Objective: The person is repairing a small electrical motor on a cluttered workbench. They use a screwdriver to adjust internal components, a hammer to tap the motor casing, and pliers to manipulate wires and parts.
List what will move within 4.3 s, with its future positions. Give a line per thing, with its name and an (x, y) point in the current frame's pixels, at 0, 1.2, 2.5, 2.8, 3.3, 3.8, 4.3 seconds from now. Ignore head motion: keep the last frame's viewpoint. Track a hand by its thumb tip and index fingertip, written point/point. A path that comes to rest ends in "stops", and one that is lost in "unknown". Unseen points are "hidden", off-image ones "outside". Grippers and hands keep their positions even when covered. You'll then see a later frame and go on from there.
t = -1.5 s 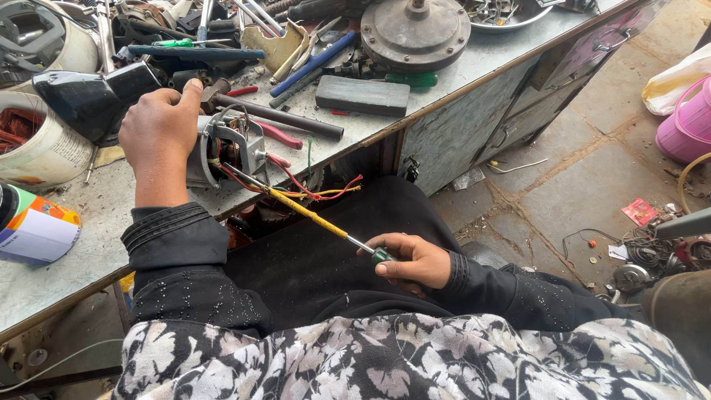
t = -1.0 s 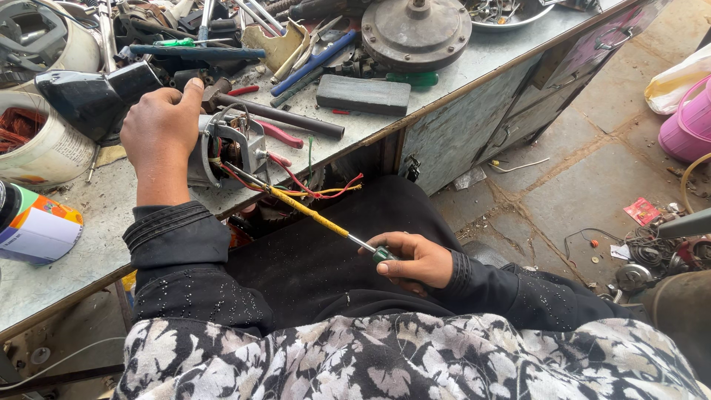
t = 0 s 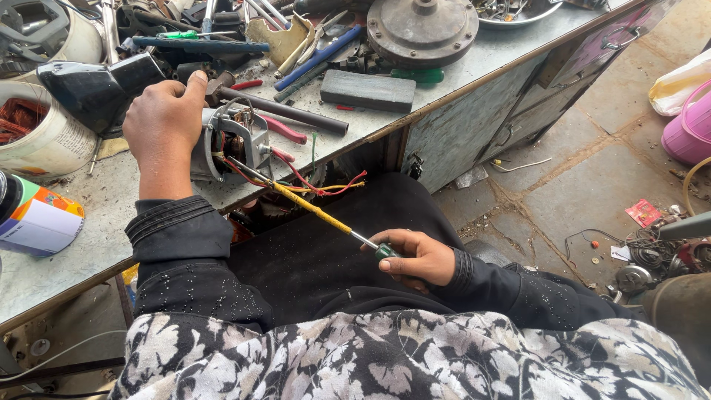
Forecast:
small grey electric motor with wires: (218, 142) (225, 138) (227, 139) (229, 139) (240, 136) (239, 138) (230, 136)
long screwdriver with yellow shaft and green handle: (331, 220) (335, 226) (335, 225) (336, 223) (345, 216) (332, 217) (336, 214)
left hand: (197, 73)/(196, 105) (202, 70)/(197, 97) (204, 73)/(200, 99) (204, 61)/(202, 97) (207, 64)/(189, 98) (209, 59)/(200, 94) (204, 55)/(197, 88)
right hand: (383, 265)/(367, 250) (395, 263)/(375, 254) (395, 252)/(372, 253) (394, 250)/(368, 252) (393, 256)/(378, 250) (373, 264)/(358, 244) (392, 257)/(376, 242)

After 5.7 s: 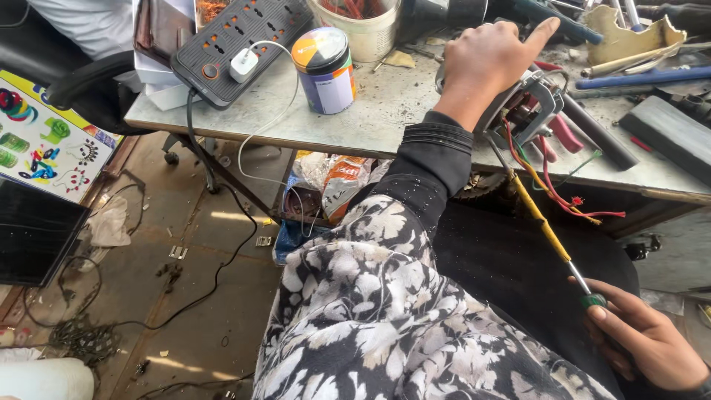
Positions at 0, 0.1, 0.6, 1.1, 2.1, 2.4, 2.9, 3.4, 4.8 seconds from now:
small grey electric motor with wires: (509, 102) (513, 108) (507, 111) (506, 109) (507, 116) (502, 113) (503, 112) (506, 111) (461, 111)
long screwdriver with yellow shaft and green handle: (552, 239) (552, 243) (551, 249) (552, 246) (589, 243) (594, 226) (549, 245) (562, 259) (585, 273)
left hand: (561, 18)/(513, 40) (565, 25)/(515, 47) (554, 30)/(509, 60) (553, 32)/(506, 64) (549, 42)/(493, 51) (540, 38)/(489, 47) (559, 31)/(505, 71) (545, 37)/(499, 68) (498, 51)/(465, 63)
right hand: (594, 313)/(581, 284) (594, 317)/(582, 290) (599, 325)/(580, 293) (606, 319)/(582, 290) (644, 320)/(635, 269) (652, 311)/(644, 249) (586, 317)/(584, 283) (596, 338)/(597, 299) (620, 362)/(619, 318)

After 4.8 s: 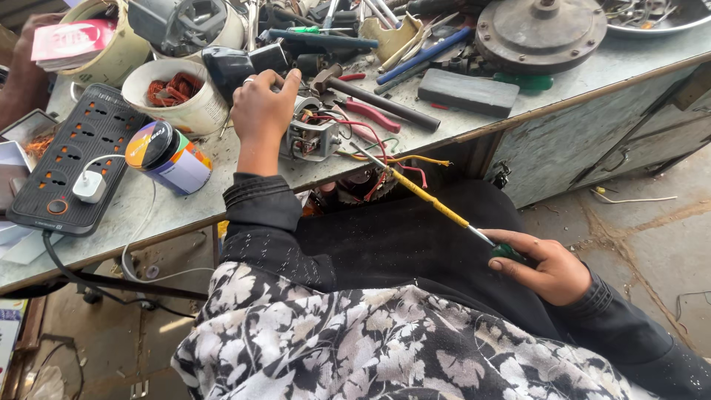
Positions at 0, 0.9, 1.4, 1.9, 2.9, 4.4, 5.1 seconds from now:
small grey electric motor with wires: (300, 129) (303, 140) (296, 139) (307, 141) (304, 145) (300, 140) (300, 140)
long screwdriver with yellow shaft and green handle: (447, 211) (407, 221) (405, 220) (407, 220) (420, 212) (412, 239) (419, 230)
left hand: (298, 74)/(284, 91) (298, 91)/(285, 94) (279, 94)/(276, 107) (321, 85)/(300, 102) (317, 89)/(298, 114) (328, 189)/(336, 176) (311, 183)/(313, 179)
right hand: (496, 267)/(484, 233) (462, 264)/(442, 243) (460, 261)/(439, 240) (459, 262)/(441, 239) (476, 246)/(453, 223) (472, 293)/(456, 254) (482, 280)/(467, 238)

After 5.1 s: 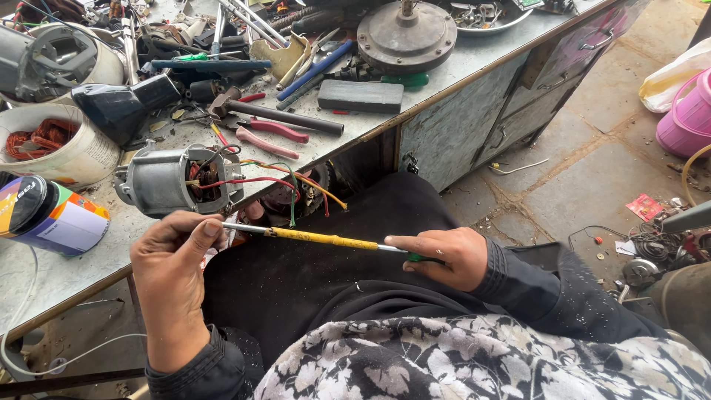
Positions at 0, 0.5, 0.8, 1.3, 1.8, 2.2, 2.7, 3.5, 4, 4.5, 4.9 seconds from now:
small grey electric motor with wires: (178, 181) (178, 181) (178, 181) (178, 181) (178, 181) (178, 181) (178, 181) (178, 181) (199, 189) (193, 190) (189, 183)
long screwdriver with yellow shaft and green handle: (339, 241) (365, 233) (385, 225) (396, 231) (393, 228) (368, 236) (339, 243) (358, 188) (349, 216) (344, 215) (350, 201)
left hand: (214, 221)/(215, 216) (239, 200)/(241, 196) (263, 182)/(267, 176) (299, 193)/(299, 174) (263, 187)/(267, 166) (255, 200)/(257, 195) (235, 223)/(236, 205) (161, 125)/(149, 118) (185, 122)/(174, 153) (166, 134)/(182, 156) (169, 115)/(171, 152)
right hand: (409, 271)/(386, 237) (431, 269)/(411, 233) (448, 272)/(433, 233) (458, 278)/(442, 242) (451, 276)/(437, 241) (438, 274)/(420, 240) (406, 275)/(388, 241) (408, 240)/(398, 210) (399, 260)/(385, 232) (397, 259)/(383, 230) (399, 248)/(386, 217)

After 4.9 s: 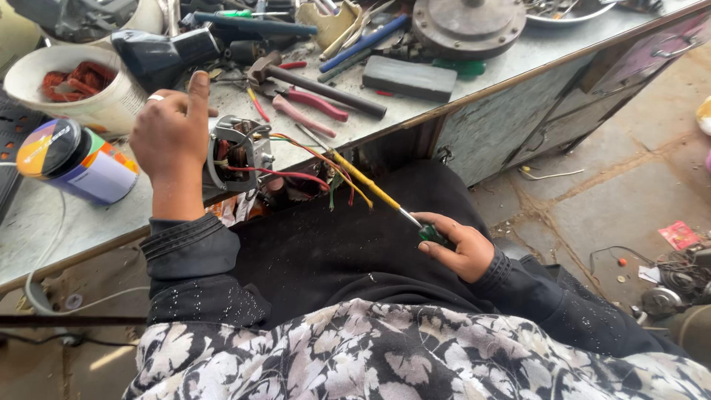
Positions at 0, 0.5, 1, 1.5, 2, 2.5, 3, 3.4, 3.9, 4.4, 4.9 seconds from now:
small grey electric motor with wires: (220, 153) (230, 150) (222, 145) (214, 143) (209, 141) (220, 142) (212, 146) (207, 141) (223, 142) stops
long screwdriver with yellow shaft and green handle: (380, 193) (371, 95) (313, 69) (315, 64) (322, 75) (331, 89) stops
claw hammer with dark handle: (318, 88) (318, 88) (318, 88) (305, 80) (310, 63) (288, 124) (234, 157) (265, 152) (322, 169) (306, 181) (260, 232)
left hand: (205, 79)/(201, 118) (230, 141)/(222, 113) (225, 116)/(198, 98) (204, 129)/(190, 105) (225, 134)/(194, 112) (228, 141)/(192, 124) (221, 144)/(192, 118) (214, 137)/(172, 108) (226, 179)/(184, 150) (229, 180)/(191, 153) (230, 178)/(192, 152)
right hand: (422, 248)/(413, 214) (418, 157)/(409, 125) (346, 97)/(343, 92) (351, 101)/(356, 86) (353, 86)/(354, 72) (358, 164)/(350, 127) (337, 200)/(309, 168) (336, 192)/(322, 148) (360, 206)/(347, 166) (353, 210)/(330, 177) (351, 232)/(318, 221)

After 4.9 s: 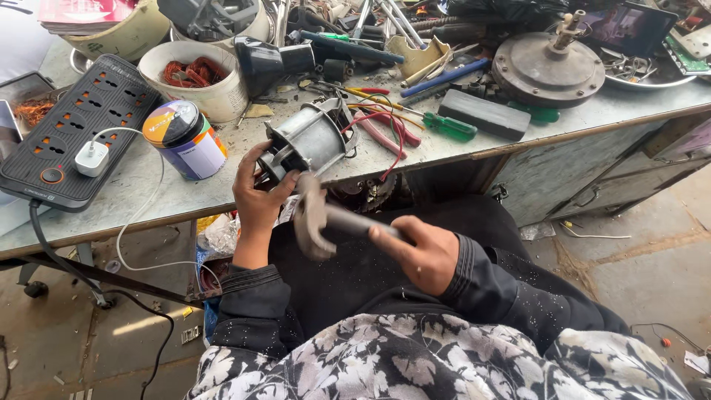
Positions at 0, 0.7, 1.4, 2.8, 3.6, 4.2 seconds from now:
claw hammer with dark handle: (350, 223) (387, 140) (391, 166) (355, 152) (356, 142) (424, 173)
right hand: (403, 245)/(378, 227) (402, 181)/(393, 144) (409, 211)/(405, 174) (385, 190)/(365, 155) (384, 183)/(371, 146) (432, 215)/(436, 174)

